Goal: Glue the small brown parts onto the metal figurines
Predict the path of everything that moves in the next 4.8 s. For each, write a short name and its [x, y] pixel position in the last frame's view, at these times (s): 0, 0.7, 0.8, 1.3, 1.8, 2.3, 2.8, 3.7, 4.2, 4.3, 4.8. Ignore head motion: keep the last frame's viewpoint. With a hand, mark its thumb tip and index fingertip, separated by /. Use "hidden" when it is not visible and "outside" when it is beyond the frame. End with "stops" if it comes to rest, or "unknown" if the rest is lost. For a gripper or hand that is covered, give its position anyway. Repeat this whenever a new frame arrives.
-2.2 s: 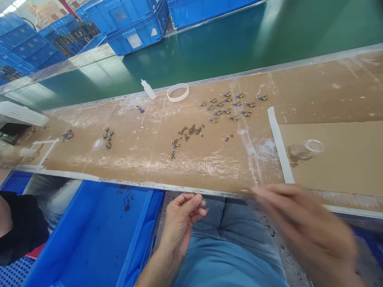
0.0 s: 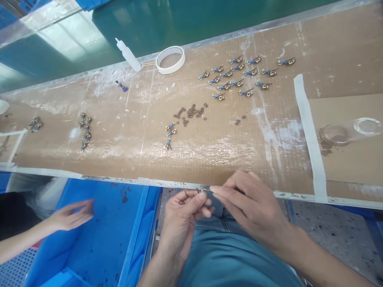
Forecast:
white-handled craft knife: [211, 190] [208, 189] [208, 189] [210, 188] [212, 188] [212, 185] [210, 187] [241, 189] [281, 221] [279, 219] [323, 245]
blue and gold metal figurine: [200, 191] [200, 192] [201, 191] [201, 190] [201, 190] [200, 190] [201, 190] [203, 201] [241, 233] [249, 238] [262, 242]
left hand: [206, 192]/[203, 197] [207, 193]/[203, 197] [208, 192]/[204, 197] [208, 192]/[203, 196] [209, 191]/[203, 196] [209, 190]/[204, 197] [208, 191]/[203, 197] [207, 208]/[205, 204] [220, 226]/[247, 241] [228, 238]/[267, 258] [234, 229]/[259, 236]
right hand: [220, 192]/[216, 192] [220, 191]/[215, 192] [220, 191]/[215, 193] [221, 189]/[222, 198] [222, 195]/[219, 200] [225, 185]/[218, 190] [222, 186]/[223, 198] [234, 187]/[224, 175] [263, 248]/[246, 237] [263, 255]/[252, 234] [303, 261]/[280, 262]

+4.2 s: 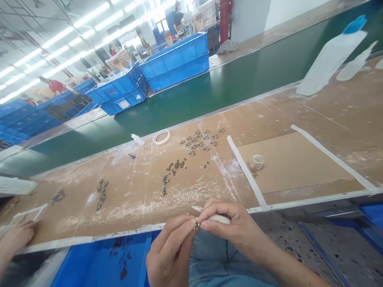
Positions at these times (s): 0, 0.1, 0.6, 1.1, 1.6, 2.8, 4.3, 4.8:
white-handled craft knife: [214, 216] [216, 216] [226, 220] [228, 217] [304, 189] [306, 148] [272, 150] [272, 150]
blue and gold metal figurine: [197, 225] [200, 226] [201, 223] [205, 223] [217, 194] [258, 151] [158, 187] [161, 184]
left hand: [193, 230]/[197, 225] [195, 234]/[203, 229] [197, 228]/[200, 221] [201, 227]/[207, 220] [214, 197]/[211, 193] [261, 150]/[254, 152] [158, 190]/[155, 189] [160, 186]/[160, 184]
right hand: [201, 225]/[198, 225] [202, 229]/[204, 227] [211, 223]/[202, 225] [212, 220]/[208, 227] [294, 198]/[283, 192] [298, 149]/[290, 142] unknown

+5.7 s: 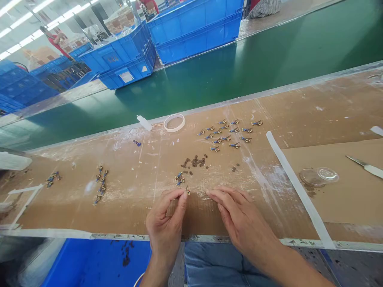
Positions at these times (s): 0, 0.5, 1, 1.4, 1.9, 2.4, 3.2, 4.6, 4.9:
blue and gold metal figurine: [187, 191] [196, 199] [204, 197] [204, 193] [203, 194] [206, 192] [213, 192] [230, 204] [232, 208]
small brown oval part: [207, 193] [210, 195] [209, 194] [209, 194] [210, 193] [210, 192] [209, 192] [220, 201] [222, 204]
left hand: [185, 197]/[186, 191] [192, 206]/[194, 202] [202, 201]/[204, 200] [202, 196]/[203, 194] [201, 197]/[202, 194] [205, 196]/[206, 194] [211, 194]/[211, 194] [226, 206]/[221, 201] [224, 210]/[218, 203]
right hand: [224, 204]/[211, 193] [230, 208]/[217, 199] [241, 210]/[228, 199] [230, 216]/[216, 203] [235, 207]/[223, 197] [237, 206]/[224, 195] [248, 205]/[238, 193] [251, 208]/[243, 210] [253, 212]/[244, 214]

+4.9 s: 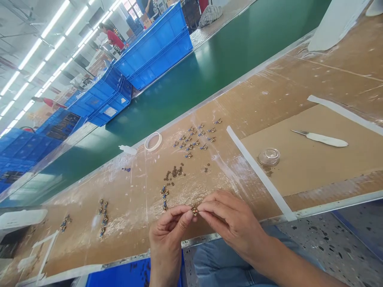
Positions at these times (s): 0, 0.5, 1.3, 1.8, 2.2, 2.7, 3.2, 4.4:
blue and gold metal figurine: [194, 211] [188, 199] [162, 153] [176, 137] stops
small brown oval part: [196, 209] [190, 197] hidden hidden hidden hidden hidden hidden
small brown oval part: hidden hidden hidden [173, 187] [174, 185] [174, 190] [186, 210] [188, 207]
left hand: [191, 215]/[189, 209] [184, 199]/[183, 197] [160, 155]/[161, 155] [168, 193]/[171, 190] [170, 187]/[173, 187] [173, 194]/[175, 194] [182, 221]/[185, 213] [170, 218]/[170, 212]
right hand: [204, 211]/[199, 215] [210, 203]/[202, 199] [211, 200]/[205, 198] [208, 205]/[203, 203] stops

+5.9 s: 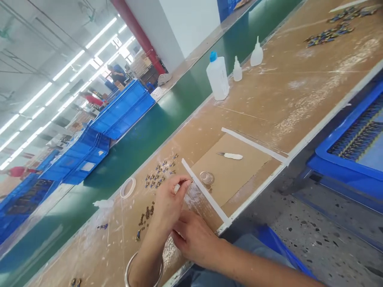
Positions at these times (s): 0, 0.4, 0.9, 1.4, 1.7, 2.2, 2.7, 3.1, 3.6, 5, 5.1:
blue and gold metal figurine: [191, 181] [199, 174] [201, 173] [156, 227] [159, 249] [160, 249] [161, 248] [161, 245] [161, 245] [147, 215] [144, 205]
small brown oval part: [161, 250] [161, 250] [161, 250] [161, 250] [161, 250] [162, 247] [163, 247] [164, 245] [164, 244] [148, 211] hidden
left hand: [188, 181]/[190, 181] [198, 173]/[198, 175] [200, 173]/[200, 175] [155, 230]/[153, 229] [156, 253]/[156, 252] [156, 253]/[158, 252] [156, 251]/[160, 250] [158, 250]/[161, 249] [158, 248]/[162, 249] [145, 218]/[147, 219] [144, 206]/[145, 207]

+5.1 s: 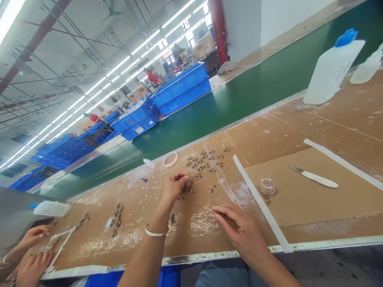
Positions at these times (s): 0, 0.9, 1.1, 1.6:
blue and gold metal figurine: hidden [172, 203] [177, 200] [242, 180]
left hand: [190, 178]/[188, 180] [171, 206]/[173, 205] [179, 203]/[179, 196] [239, 178]/[232, 177]
right hand: [218, 214]/[212, 211] [214, 220]/[209, 219] [214, 219]/[209, 218] [219, 213]/[213, 215]

